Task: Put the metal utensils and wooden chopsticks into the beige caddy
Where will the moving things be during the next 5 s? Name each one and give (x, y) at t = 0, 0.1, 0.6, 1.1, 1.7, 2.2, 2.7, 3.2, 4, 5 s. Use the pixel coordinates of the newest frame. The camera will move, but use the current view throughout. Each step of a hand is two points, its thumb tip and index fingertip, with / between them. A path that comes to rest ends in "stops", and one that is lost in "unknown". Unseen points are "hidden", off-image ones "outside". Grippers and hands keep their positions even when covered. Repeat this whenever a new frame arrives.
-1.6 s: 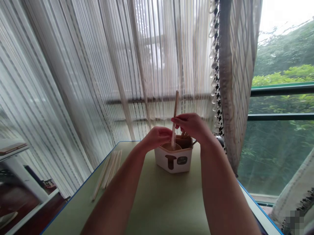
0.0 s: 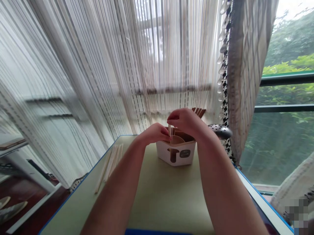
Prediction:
wrapped pale wooden chopsticks: (170, 133) (171, 133) hidden hidden (161, 134) (161, 134) (161, 134) hidden hidden hidden
wrapped pale wooden chopsticks: hidden hidden hidden hidden (120, 160) (129, 156) (128, 164) (141, 130) (163, 124) (161, 133)
left hand: (172, 140)/(170, 140) (172, 139)/(171, 139) (159, 137)/(161, 136) (124, 136)/(119, 131) (111, 154)/(111, 154) (119, 149)/(119, 150) (120, 149)/(119, 150) (132, 114)/(133, 112) (164, 112)/(163, 110) (161, 123)/(161, 123)
right hand: (169, 121)/(168, 122) (169, 123)/(168, 123) (158, 127)/(157, 127) (146, 129)/(149, 120) (117, 182)/(118, 176) (136, 164)/(134, 164) (132, 171)/(130, 172) (150, 148)/(149, 151) (164, 134)/(165, 136) (165, 138)/(165, 138)

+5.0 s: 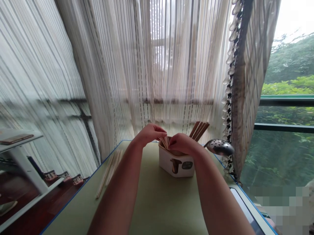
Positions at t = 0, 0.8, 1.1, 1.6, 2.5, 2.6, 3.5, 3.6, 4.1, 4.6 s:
left hand: (167, 134)/(167, 134) (163, 141)/(163, 140) (162, 139)/(161, 140) (167, 137)/(165, 137) (121, 139)/(118, 136) (113, 146)/(112, 143) (115, 162)/(114, 163) (115, 162)/(114, 163) (117, 163)/(114, 164) (118, 157)/(116, 158)
right hand: (169, 148)/(169, 148) (169, 148)/(168, 147) (169, 145)/(167, 145) (169, 145)/(168, 144) (136, 158)/(138, 159) (126, 169)/(130, 170) (117, 191)/(115, 185) (117, 190)/(118, 186) (120, 187)/(126, 183) unknown

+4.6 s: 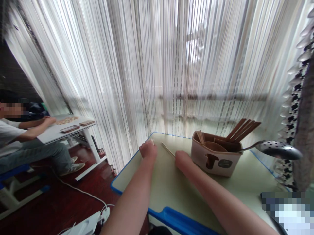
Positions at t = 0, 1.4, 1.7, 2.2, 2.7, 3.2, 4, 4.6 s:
wrapped pale wooden chopsticks: hidden (207, 129) (204, 132) (200, 135) (200, 136) stops
left hand: (154, 144)/(152, 144) (211, 107)/(205, 107) (208, 117)/(204, 120) (202, 121)/(200, 123) (203, 124)/(200, 126) (202, 128)/(199, 128) (194, 128)/(193, 130) (198, 131)/(197, 136)

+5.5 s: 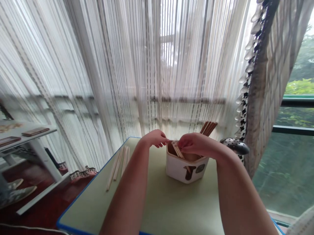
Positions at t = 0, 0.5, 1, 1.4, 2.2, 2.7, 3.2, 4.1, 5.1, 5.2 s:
wrapped pale wooden chopsticks: hidden hidden (125, 164) (125, 164) (133, 137) (164, 108) (165, 119) (169, 135) (169, 144) (169, 144)
left hand: (171, 142)/(167, 144) (153, 125)/(153, 128) (121, 152)/(121, 151) (124, 156)/(125, 158) (126, 139)/(129, 137) (155, 108)/(154, 108) (159, 111)/(158, 112) (172, 122)/(169, 122) (169, 142)/(167, 143) (170, 142)/(167, 142)
right hand: (184, 150)/(180, 148) (176, 128)/(173, 124) (136, 166)/(133, 158) (129, 180)/(130, 178) (149, 151)/(147, 151) (183, 127)/(179, 125) (182, 131)/(178, 130) (173, 139)/(170, 138) stops

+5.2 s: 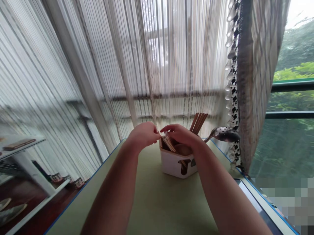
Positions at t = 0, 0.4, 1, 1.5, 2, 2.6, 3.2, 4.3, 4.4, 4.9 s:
wrapped pale wooden chopsticks: hidden hidden hidden hidden (120, 165) (120, 165) (127, 166) (123, 161) (123, 158) (125, 158)
left hand: (161, 138)/(157, 139) (158, 133)/(160, 130) (160, 132)/(160, 129) (154, 127)/(150, 124) (117, 154)/(113, 153) (121, 157)/(119, 156) (124, 156)/(125, 155) (120, 146)/(120, 146) (121, 146)/(122, 146) (125, 148)/(128, 146)
right hand: (168, 134)/(161, 133) (166, 133)/(161, 132) (168, 134)/(163, 134) (170, 121)/(167, 119) (127, 158)/(124, 155) (125, 183)/(123, 179) (137, 170)/(136, 170) (132, 167)/(131, 167) (134, 166)/(133, 168) (138, 164)/(137, 168)

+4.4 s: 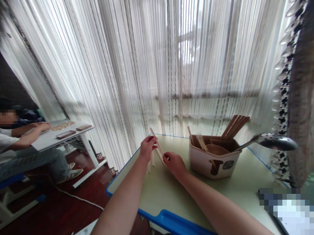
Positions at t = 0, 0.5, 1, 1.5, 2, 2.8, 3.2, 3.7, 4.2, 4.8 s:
wrapped pale wooden chopsticks: (158, 148) (160, 148) (181, 119) (196, 110) (195, 122) (193, 124) (193, 128) (195, 132) (193, 130) (193, 133)
left hand: (156, 138)/(155, 138) (159, 140)/(160, 139) (177, 114)/(175, 114) (189, 102)/(187, 104) (194, 113)/(190, 115) (192, 113)/(189, 114) (193, 119)/(190, 121) (194, 124)/(193, 126) (193, 125)/(193, 123) (178, 116)/(177, 112)
right hand: (165, 157)/(163, 158) (169, 156)/(168, 159) (191, 136)/(190, 139) (210, 128)/(208, 130) (204, 123)/(200, 125) (193, 129)/(192, 130) (196, 134)/(194, 134) (197, 132)/(192, 131) (195, 132)/(192, 132) (202, 119)/(199, 118)

